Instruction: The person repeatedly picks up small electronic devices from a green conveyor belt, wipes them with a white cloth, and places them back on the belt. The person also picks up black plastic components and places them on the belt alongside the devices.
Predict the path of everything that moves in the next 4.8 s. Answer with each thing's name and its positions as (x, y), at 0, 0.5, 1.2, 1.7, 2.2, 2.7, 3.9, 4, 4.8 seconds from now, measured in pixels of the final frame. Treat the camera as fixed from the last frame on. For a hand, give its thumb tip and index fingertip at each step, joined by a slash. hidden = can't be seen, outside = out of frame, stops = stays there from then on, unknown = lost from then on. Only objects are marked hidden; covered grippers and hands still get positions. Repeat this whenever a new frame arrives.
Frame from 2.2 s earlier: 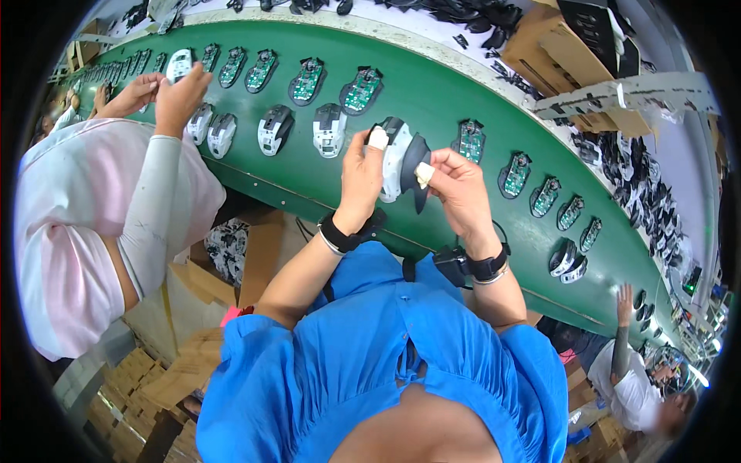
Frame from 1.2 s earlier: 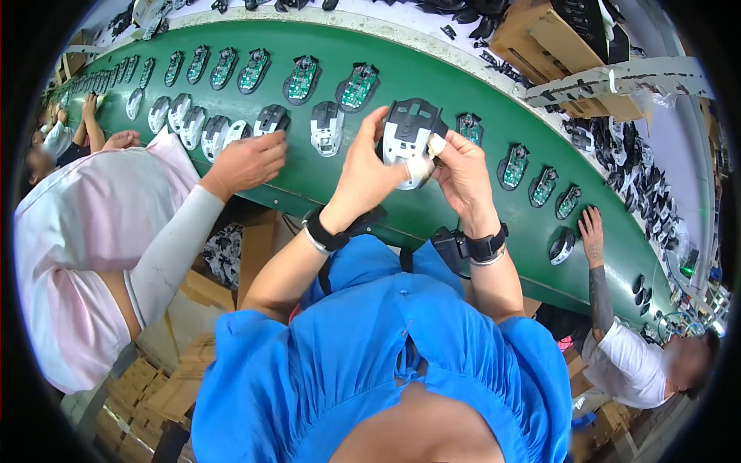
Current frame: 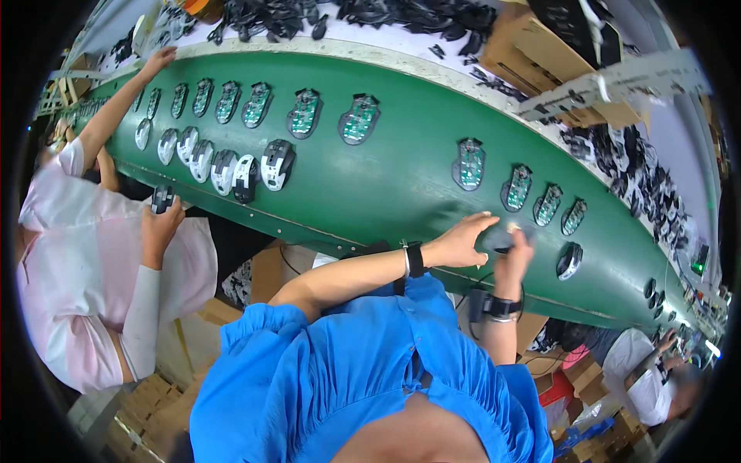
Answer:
white and grey mouse shell: (498, 237) (575, 257) stops
white and grey mouse shell: (277, 164) (279, 162) (353, 196) (370, 191) (370, 192) (372, 193) (446, 197) (447, 199) (439, 222)
black plastic side panel: hidden hidden hidden (484, 88) (377, 42) (450, 190) (451, 201) (451, 200) (444, 232)
left hand: (480, 251)/(490, 215) (288, 174)/(257, 156) (346, 221)/(332, 189) (361, 214)/(370, 175) (358, 213)/(371, 179) (382, 216)/(381, 184) (419, 175)/(445, 171) (420, 178)/(443, 170) (446, 240)/(434, 199)
right hand: (517, 229)/(530, 221) (514, 164)/(530, 157) (505, 53)/(509, 48) (489, 100)/(493, 100) (375, 51)/(386, 47) (461, 197)/(455, 188) (456, 215)/(476, 168) (455, 213)/(478, 164) (453, 223)/(440, 195)

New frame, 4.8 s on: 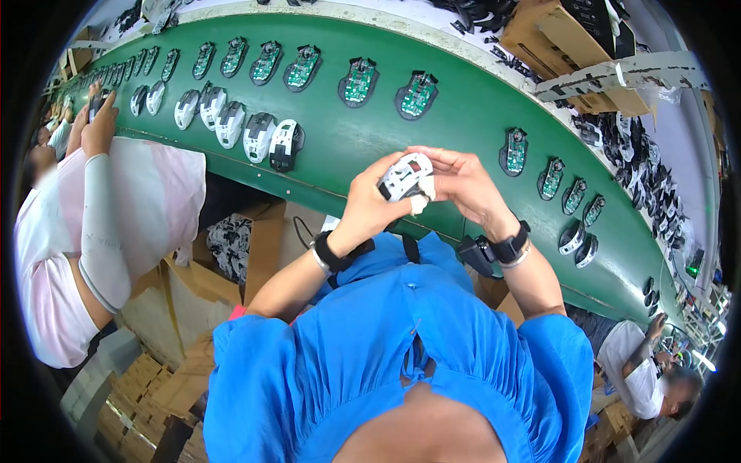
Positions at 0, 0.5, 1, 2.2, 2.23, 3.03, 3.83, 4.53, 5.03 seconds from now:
white and grey mouse shell: (406, 178) (428, 189) (536, 211) (558, 237) stops
white and grey mouse shell: (285, 145) (285, 145) (285, 145) (342, 146) (339, 147) (395, 149) (405, 146) (418, 243) (453, 153)
black plastic side panel: hidden hidden hidden (397, 50) (397, 76) (437, 150) (424, 144) hidden hidden
left hand: (419, 201)/(407, 155) (416, 222)/(408, 178) (394, 184)/(379, 141) (355, 158)/(320, 129) (355, 157)/(320, 129) (389, 126)/(394, 133) (414, 166)/(397, 135) (420, 284)/(427, 210) (447, 181)/(457, 151)
right hand: (426, 181)/(413, 150) (436, 208)/(426, 168) (526, 213)/(543, 216) (414, 49)/(412, 44) (417, 71)/(415, 66) (443, 155)/(452, 141) (428, 153)/(426, 143) (429, 282)/(436, 207) (447, 164)/(459, 146)

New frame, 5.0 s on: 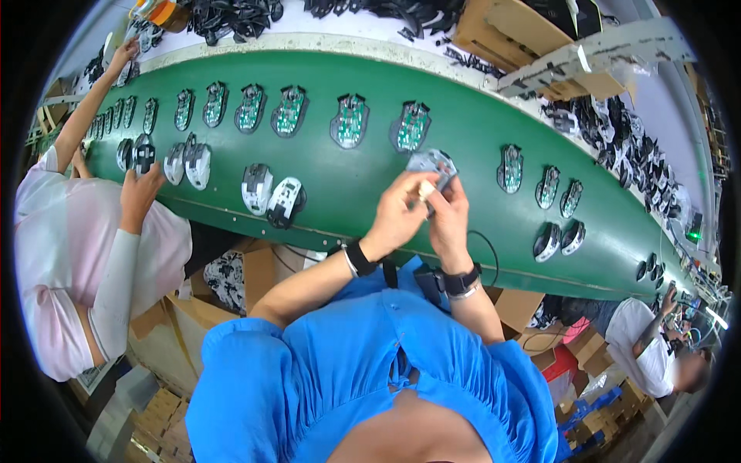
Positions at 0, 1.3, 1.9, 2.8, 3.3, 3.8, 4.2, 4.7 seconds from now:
white and grey mouse shell: (432, 170) (547, 215) stops
white and grey mouse shell: (285, 201) (327, 218) (340, 201) (360, 216) (376, 197) (374, 178) (405, 176) (405, 174)
black plastic side panel: hidden (417, 149) (422, 198) (373, 215) (387, 200) (395, 175) (426, 176) (425, 175)
left hand: (427, 204)/(433, 174) (315, 234)/(328, 209) (354, 211)/(319, 186) (332, 184)/(337, 176) (346, 164)/(354, 159) (373, 189)/(352, 156) (403, 236)/(391, 174) (407, 221)/(392, 177)
right hand: (425, 188)/(435, 167) (434, 156)/(419, 142) (424, 199)/(426, 194) (373, 226)/(381, 203) (384, 213)/(392, 187) (389, 191)/(396, 160) (413, 201)/(413, 173) (418, 195)/(422, 190)

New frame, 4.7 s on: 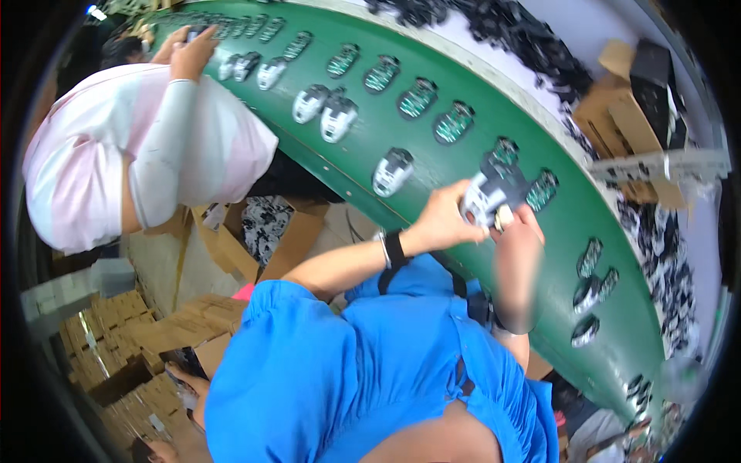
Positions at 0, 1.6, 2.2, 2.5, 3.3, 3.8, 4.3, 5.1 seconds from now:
white and grey mouse shell: (491, 194) hidden hidden (579, 287) stops
white and grey mouse shell: (393, 171) (414, 184) (418, 180) (426, 180) (460, 193) (471, 172) (456, 240) (585, 297)
black plastic side panel: hidden hidden (535, 94) (487, 210) (479, 196) (491, 177) hidden hidden
left hand: (482, 231)/(484, 189) (406, 203)/(399, 171) (420, 198)/(412, 170) (428, 182)/(429, 167) (461, 174)/(465, 169) (470, 209)/(467, 156) (446, 285)/(468, 218) (415, 183)/(421, 157)
right hand: (502, 211)/(507, 209) (560, 137)/(566, 129) (542, 105)/(541, 95) (482, 220)/(490, 213) (480, 209)/(489, 197) (490, 187)/(492, 178) (457, 275)/(468, 206) (577, 284)/(594, 300)

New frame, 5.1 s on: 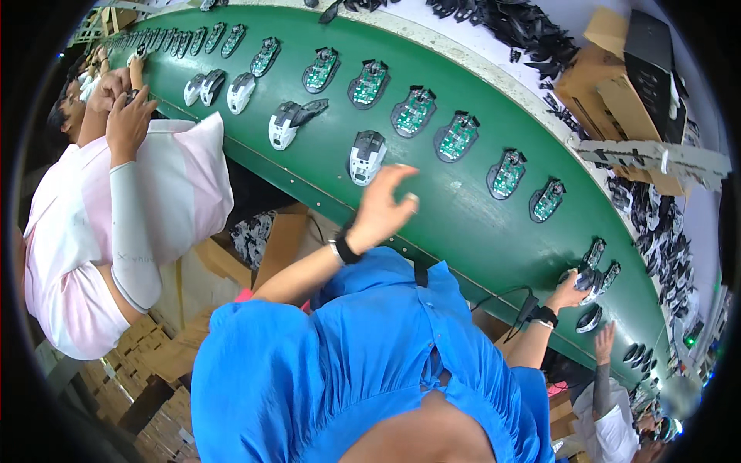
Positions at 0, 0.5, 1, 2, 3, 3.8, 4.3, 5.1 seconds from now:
white and grey mouse shell: (582, 281) (576, 293) (560, 251) stops
white and grey mouse shell: (366, 157) (366, 157) (374, 159) (415, 137) (514, 317) (464, 320) (435, 324) (549, 262)
black plastic side panel: hidden hidden hidden (525, 87) (530, 303) (483, 311) (449, 312) hidden
left hand: (409, 199)/(413, 172) (344, 174)/(338, 156) (383, 182)/(359, 153) (405, 137)/(406, 121) (525, 282)/(525, 274) (446, 341)/(477, 278) (424, 338)/(444, 300) (544, 269)/(540, 249)
right hand: (574, 270)/(592, 283) (565, 281)/(569, 307) (550, 245)/(573, 260) (523, 96)/(524, 97) (521, 314)/(531, 309) (469, 324)/(483, 296) (435, 327)/(453, 288) (571, 307)/(574, 305)

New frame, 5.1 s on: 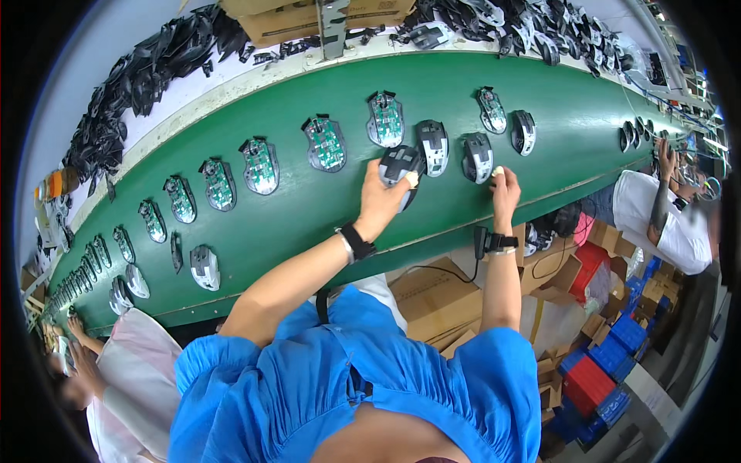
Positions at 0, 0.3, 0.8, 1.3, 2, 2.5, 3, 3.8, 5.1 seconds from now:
white and grey mouse shell: (477, 156) (462, 135) (512, 150) (529, 148) stops
white and grey mouse shell: (432, 147) (433, 144) (494, 146) (509, 143) stops
white and grey mouse shell: (399, 172) (414, 158) (488, 157) (478, 150) stops
white and grey mouse shell: (204, 267) (204, 267) (204, 267) (204, 267) (245, 242) (255, 245) (254, 242) (252, 236) (211, 260)
black plastic side panel: hidden hidden hidden hidden hidden hidden (295, 193) (248, 227) (232, 234)
left hand: (409, 178)/(393, 164) (419, 169)/(398, 149) (491, 176)/(474, 152) (463, 189)/(446, 162) (258, 251)/(226, 245) (266, 254)/(238, 243) (251, 242)/(247, 226) (230, 226)/(244, 212) (252, 275)/(205, 234)
right hand: (498, 171)/(502, 165) (440, 163)/(460, 140) (507, 169)/(506, 158) (490, 168)/(494, 155) (276, 74)/(269, 68) (273, 31)/(268, 29) (315, 204)/(293, 198) (258, 232)/(256, 224) (239, 251)/(236, 229)

